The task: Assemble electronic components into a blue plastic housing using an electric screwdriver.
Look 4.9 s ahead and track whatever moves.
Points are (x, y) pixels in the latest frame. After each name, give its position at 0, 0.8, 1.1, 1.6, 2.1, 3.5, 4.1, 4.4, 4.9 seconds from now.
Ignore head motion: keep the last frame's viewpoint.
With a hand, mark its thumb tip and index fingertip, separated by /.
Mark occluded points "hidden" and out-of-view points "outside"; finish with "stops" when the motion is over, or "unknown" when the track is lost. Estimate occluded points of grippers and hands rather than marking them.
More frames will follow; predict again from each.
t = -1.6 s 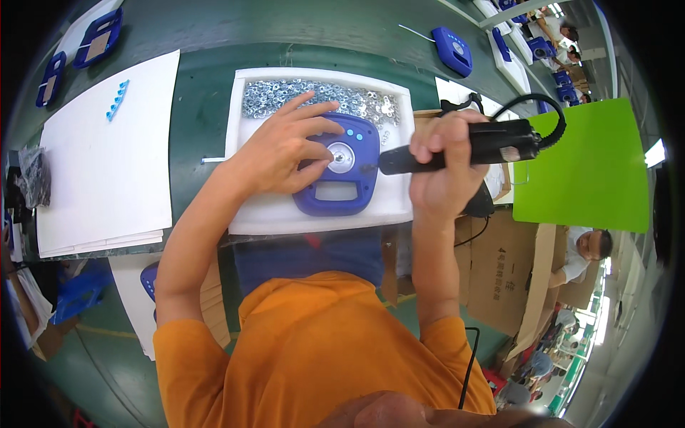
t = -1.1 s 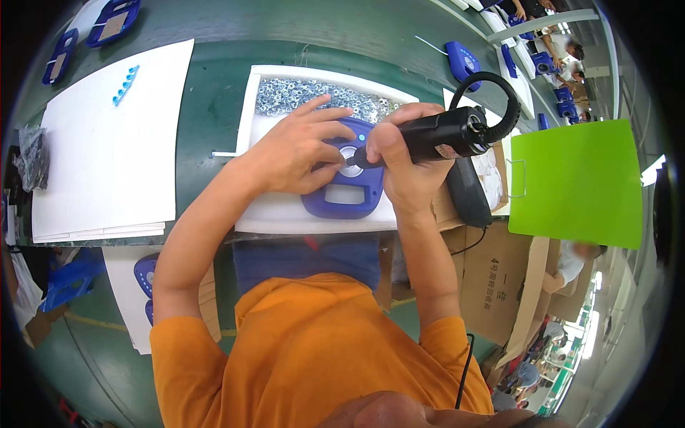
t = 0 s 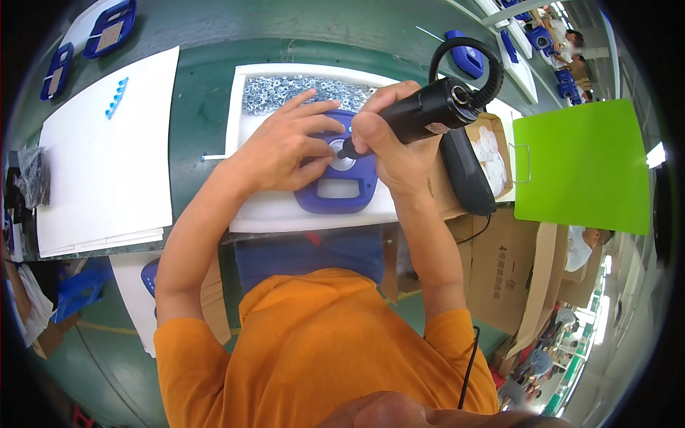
black electric screwdriver: (415, 117) (459, 122) (456, 127) (403, 123) (436, 112) (462, 129) (441, 133) (423, 128) (417, 118)
right hand: (349, 119)/(376, 103) (505, 136)/(439, 84) (494, 138)/(428, 89) (346, 150)/(356, 118) (377, 122)/(394, 111) (513, 130)/(449, 93) (375, 124)/(402, 103) (358, 124)/(385, 103) (365, 114)/(383, 96)

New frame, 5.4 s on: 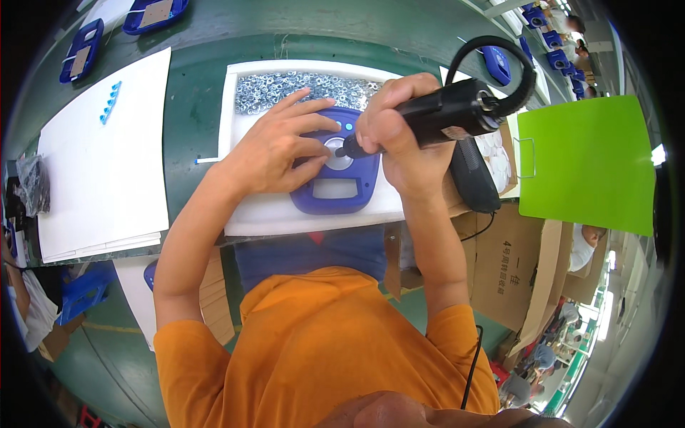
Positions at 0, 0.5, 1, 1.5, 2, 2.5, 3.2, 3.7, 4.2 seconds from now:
black electric screwdriver: (428, 119) (408, 115) (413, 110) (412, 107) (486, 118) (446, 104) (431, 109) stops
blue plastic housing: (336, 160) (335, 161) (336, 161) (345, 162) (347, 162) (349, 166) (370, 164) outside (423, 6)
blue plastic housing: (156, 11) (156, 11) (156, 11) (156, 11) (156, 11) (156, 11) (156, 11) (156, 11) outside
left hand: (318, 158)/(324, 155) (317, 158)/(323, 154) (316, 159)/(323, 156) (311, 158)/(319, 155) (313, 157)/(321, 155) (308, 156)/(316, 156) (305, 211)/(306, 194) (342, 17)/(345, 2) (191, 28)/(192, 22)
right hand: (368, 124)/(385, 99) (341, 103)/(359, 108) (347, 105)/(367, 100) (336, 107)/(361, 96) (452, 107)/(440, 78) (427, 80)/(436, 91) (390, 120)/(397, 113) (348, 163)/(349, 161) (336, 171)/(337, 171)

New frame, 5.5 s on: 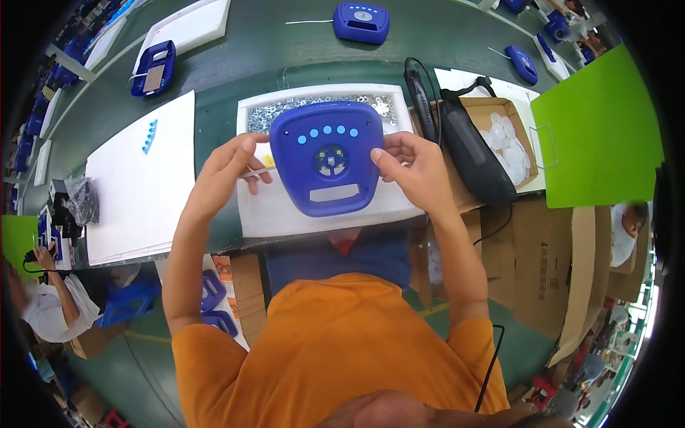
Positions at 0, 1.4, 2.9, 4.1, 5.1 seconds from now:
blue plastic housing: (327, 157) (329, 170) stops
translucent white plastic disc: hidden (497, 126) (330, 165) stops
small metal washer: hidden hidden (389, 112) (333, 163) hidden
small metal nut: hidden hidden hidden (321, 144) (330, 165)
left hand: (246, 134)/(268, 142) (273, 127)/(275, 127) (305, 134)/(303, 132) (314, 146)/(314, 142) (310, 176)/(318, 172)
right hand: (372, 152)/(376, 145) (489, 122)/(496, 117) (391, 119)/(393, 113) (341, 168)/(341, 163) (350, 178)/(351, 166)

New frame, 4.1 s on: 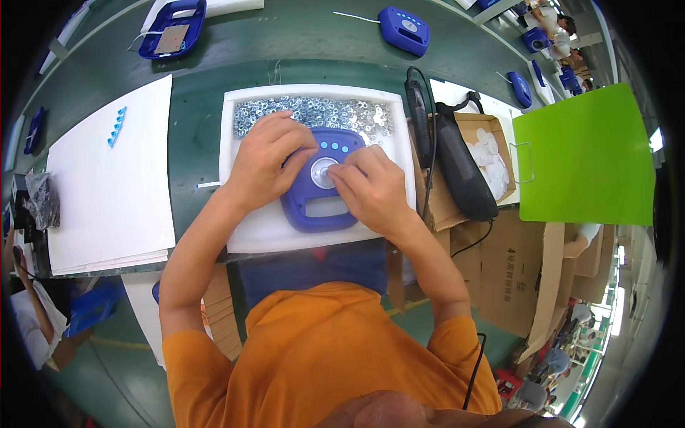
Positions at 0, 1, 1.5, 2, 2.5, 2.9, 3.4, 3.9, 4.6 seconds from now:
black electric screwdriver: (420, 123) (420, 123) (420, 123) (420, 123) (420, 123) (420, 123) (420, 113) (427, 118) (463, 163)
small metal nut: (318, 150) (326, 174) stops
left hand: (308, 151)/(310, 147) (302, 185)/(312, 181) (289, 184)/(314, 179) (287, 178)/(320, 168) (287, 178)/(325, 169) (283, 184)/(311, 179) (284, 182)/(308, 181) (293, 175)/(312, 178) (296, 173)/(314, 176)
right hand: (335, 177)/(338, 172) (346, 189)/(349, 177) (336, 213)/(346, 195) (332, 221)/(358, 211) (325, 225)/(355, 222) (327, 221)/(353, 219) (400, 136)/(414, 125) (418, 125)/(434, 125) (433, 150)/(445, 127)

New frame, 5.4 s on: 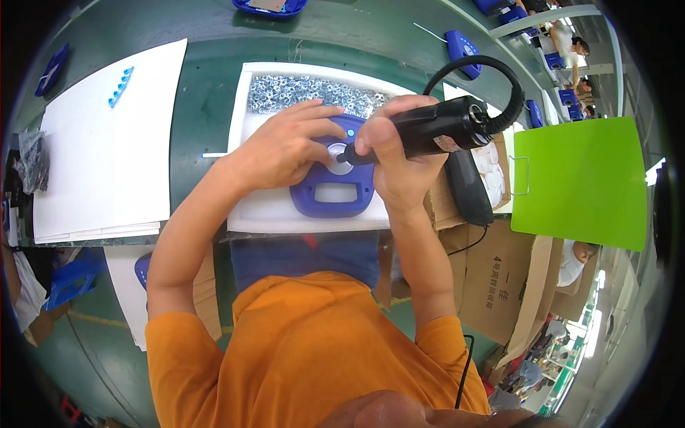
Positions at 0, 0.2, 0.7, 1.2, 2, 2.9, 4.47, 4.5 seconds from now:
black electric screwdriver: (423, 132) (408, 133) (422, 125) (427, 128) (432, 126) (438, 133) stops
blue plastic housing: (334, 166) (334, 166) (334, 166) (333, 166) (331, 162) (390, 26) (460, 45) (460, 45)
blue plastic housing: (270, 4) (270, 4) (270, 4) (270, 4) (270, 4) (270, 4) (366, 72) (372, 83)
translucent white plastic disc: (338, 159) (338, 159) (339, 159) (336, 159) (335, 156) (395, 21) (467, 42) (467, 42)
left hand: (311, 158)/(326, 162) (312, 155)/(326, 162) (311, 157)/(325, 163) (309, 156)/(325, 161) (308, 205)/(313, 191) (381, 39)/(377, 25) (277, 55)/(279, 55) (278, 66)/(281, 66)
right hand: (363, 126)/(390, 108) (345, 143)/(366, 122) (367, 103)/(379, 117) (376, 123)/(398, 94) (424, 117)/(438, 120) (373, 145)/(376, 147) (391, 114)/(416, 82) (392, 110)/(419, 75)

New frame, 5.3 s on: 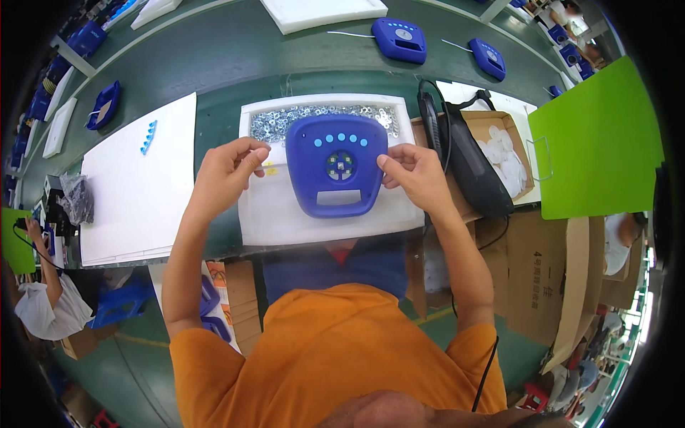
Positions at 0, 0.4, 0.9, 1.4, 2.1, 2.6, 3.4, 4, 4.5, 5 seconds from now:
blue plastic housing: (336, 165) (334, 181) stops
translucent white plastic disc: hidden hidden hidden (496, 153) (347, 173) (335, 173) stops
small metal washer: hidden hidden hidden hidden hidden hidden (378, 139) (338, 176) hidden hidden
small metal nut: hidden hidden hidden hidden hidden hidden (329, 151) (337, 166) (339, 172) (338, 175)
left hand: (264, 149)/(267, 152) (270, 152)/(272, 146) (275, 144)/(276, 142) (300, 128)/(298, 126) (316, 145)/(317, 141) (316, 145)/(317, 141) (320, 152)/(323, 148) (327, 169)/(331, 164) (328, 180)/(333, 176) (317, 182)/(324, 177)
right hand: (378, 158)/(379, 158) (368, 169)/(384, 180) (424, 151)/(425, 156) (492, 159)/(497, 149) (355, 167)/(356, 159) (380, 138)/(382, 130) (381, 145)/(385, 143) (347, 185)/(349, 181) (360, 181)/(364, 175) (347, 214)/(343, 189)

